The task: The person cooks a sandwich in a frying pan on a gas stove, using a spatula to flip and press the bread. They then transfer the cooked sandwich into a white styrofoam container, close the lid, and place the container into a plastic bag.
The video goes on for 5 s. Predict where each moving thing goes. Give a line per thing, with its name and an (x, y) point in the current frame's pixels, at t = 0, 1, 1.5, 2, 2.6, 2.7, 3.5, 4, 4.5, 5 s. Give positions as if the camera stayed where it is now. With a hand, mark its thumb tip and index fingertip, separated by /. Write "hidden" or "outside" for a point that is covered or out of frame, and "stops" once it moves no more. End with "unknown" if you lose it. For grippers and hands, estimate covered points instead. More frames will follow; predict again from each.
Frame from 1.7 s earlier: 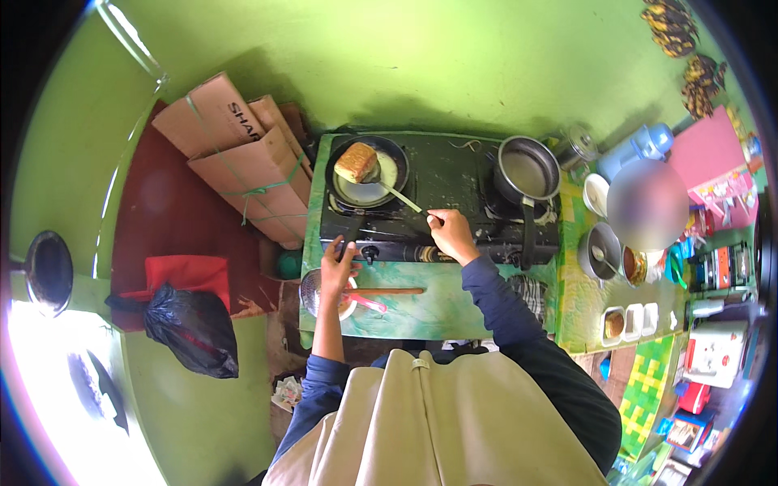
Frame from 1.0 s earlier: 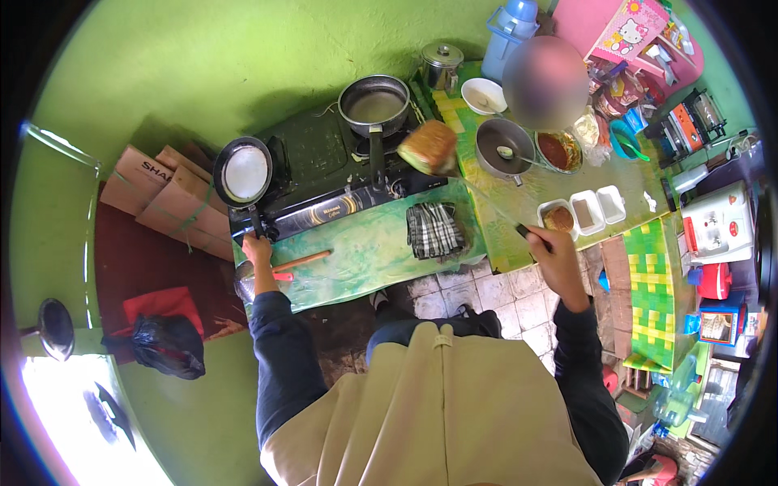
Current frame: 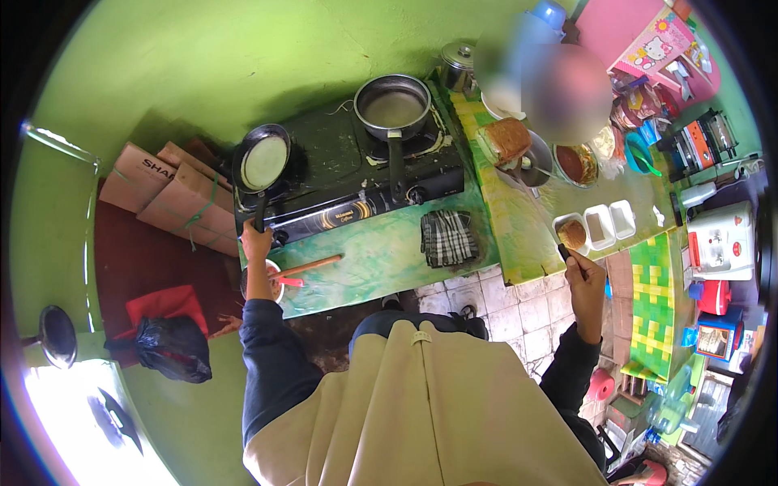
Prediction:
metal spatula with black handle: (542, 211) (634, 273) (617, 270) (638, 253) (665, 241) (641, 227) (280, 159) (324, 151) hidden hidden
toasted sandwich: (503, 141) (606, 214) (585, 224) (597, 226) stops
white styrofoam container: (599, 227) (599, 227) (599, 227) (599, 227) (599, 227) (599, 227) (599, 227) (599, 227) (599, 227) (572, 227)
left hand: (267, 229)/(253, 220) (512, 267)/(510, 258) (532, 244)/(525, 236) (538, 251)/(530, 247) (527, 274)/(511, 266) (522, 278)/(507, 270) (447, 313)/(437, 307) (471, 284)/(469, 280) (573, 256)/(570, 255) (571, 253)/(558, 246)
right hand: (570, 260)/(567, 248) (645, 303)/(645, 298) (627, 296)/(624, 295) (644, 270)/(643, 268) (696, 244)/(689, 235) (677, 233)/(669, 222) (298, 164)/(300, 158) (359, 184)/(346, 166) (631, 228)/(635, 220) (620, 222)/(611, 219)

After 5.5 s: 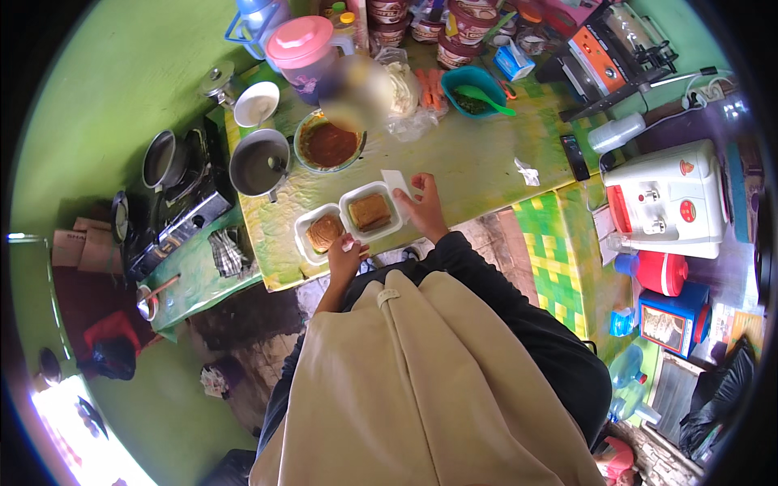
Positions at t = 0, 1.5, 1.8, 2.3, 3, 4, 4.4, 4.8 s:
white styrofoam container: (371, 211) (379, 181) (438, 177) (445, 188) stops
white styrofoam container: (321, 233) (321, 233) (321, 233) (321, 233) (319, 235) (398, 181) (449, 170) (446, 175)
left hand: (357, 242)/(351, 234) (373, 209)/(355, 201) (435, 205)/(415, 190) (305, 248)/(295, 243) (309, 244)/(312, 245) (379, 198)/(369, 193) (429, 180)/(415, 178) (416, 194)/(423, 206)
right hand: (398, 193)/(412, 179) (394, 181)/(409, 160) (452, 174)/(460, 158) (392, 233)/(400, 219) (313, 242)/(317, 209) (408, 186)/(430, 160) (455, 173)/(470, 156) (479, 192)/(486, 182)

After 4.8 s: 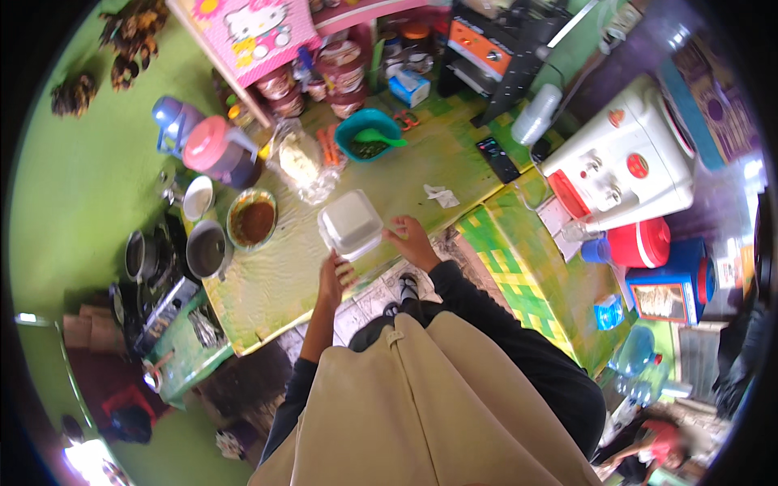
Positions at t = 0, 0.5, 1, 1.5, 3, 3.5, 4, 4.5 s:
pack of plastic bags: hidden hidden hidden hidden hidden hidden (693, 386) (557, 324)
left hand: (332, 250)/(345, 258) (454, 290)/(454, 297) (609, 310)/(604, 315) (711, 360)/(713, 352) unknown
right hand: (385, 233)/(394, 221) (579, 273)/(589, 270) unknown

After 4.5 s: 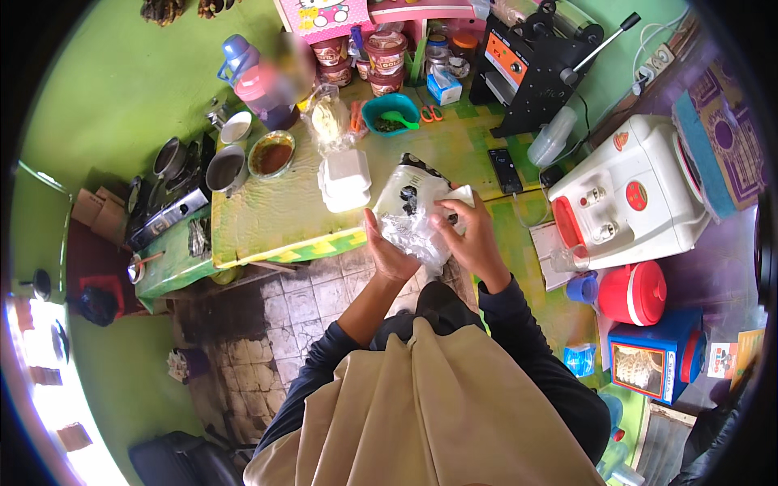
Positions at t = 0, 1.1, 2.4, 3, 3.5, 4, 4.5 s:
pack of plastic bags: (413, 209) (451, 145) (454, 126) stops
clear plastic bag: hidden (461, 142) (449, 114) (428, 181) (438, 172) (445, 175) (434, 137)
crumpled clear plastic bag: hidden hidden (465, 101) (502, 144) (453, 137) (459, 132) (453, 108)
left hand: (365, 208)/(410, 187) (461, 152)/(454, 138) (449, 119)/(438, 112) (433, 156)/(428, 156) (442, 149)/(437, 150) (448, 144)/(445, 144) (435, 127)/(425, 112)
right hand: (435, 219)/(442, 204) (469, 134)/(467, 143) (450, 114)/(467, 102) (513, 131)/(521, 122) (455, 156)/(452, 148) (449, 156)/(448, 152) (457, 118)/(453, 118)

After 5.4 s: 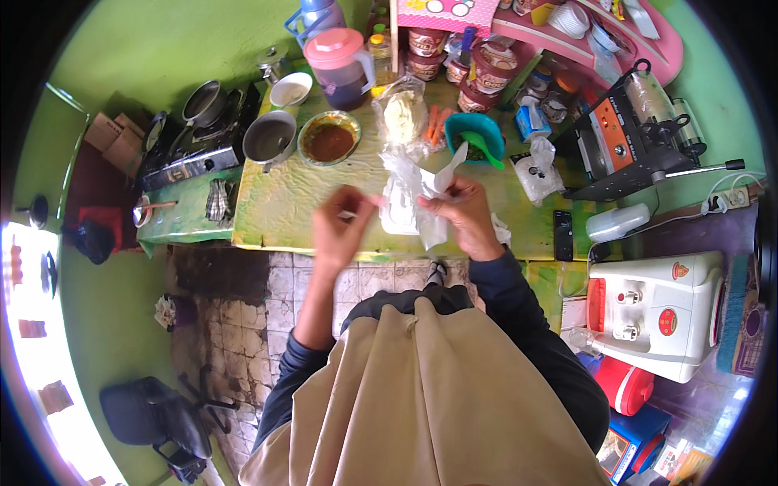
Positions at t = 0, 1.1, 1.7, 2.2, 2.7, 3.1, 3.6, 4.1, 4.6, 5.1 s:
white styrofoam container: (402, 207) (402, 207) (411, 194) (348, 219) (338, 186) (343, 201) (351, 221) (336, 220) (336, 216) (335, 212)
clear plastic bag: (417, 188) (313, 160) (334, 210) (315, 184) (334, 184) (343, 194) (352, 219) (336, 222) (332, 211) (330, 205)
left hand: (376, 204)/(364, 200) (301, 230)/(298, 202) (299, 243)/(302, 216) (305, 220)/(313, 179) (322, 242)/(320, 216) (298, 172)/(308, 171) (323, 224)/(346, 215) (335, 235)/(341, 236) (302, 216)/(307, 210) (299, 205)/(302, 203)
right hand: (423, 201)/(426, 189) (394, 203)/(371, 183) (407, 202)/(436, 194) (361, 209)/(352, 213) (367, 195)/(359, 193) (370, 214)/(363, 197) (355, 222)/(362, 217) (357, 214)/(356, 208) (350, 193)/(358, 192) (358, 198)/(361, 187)

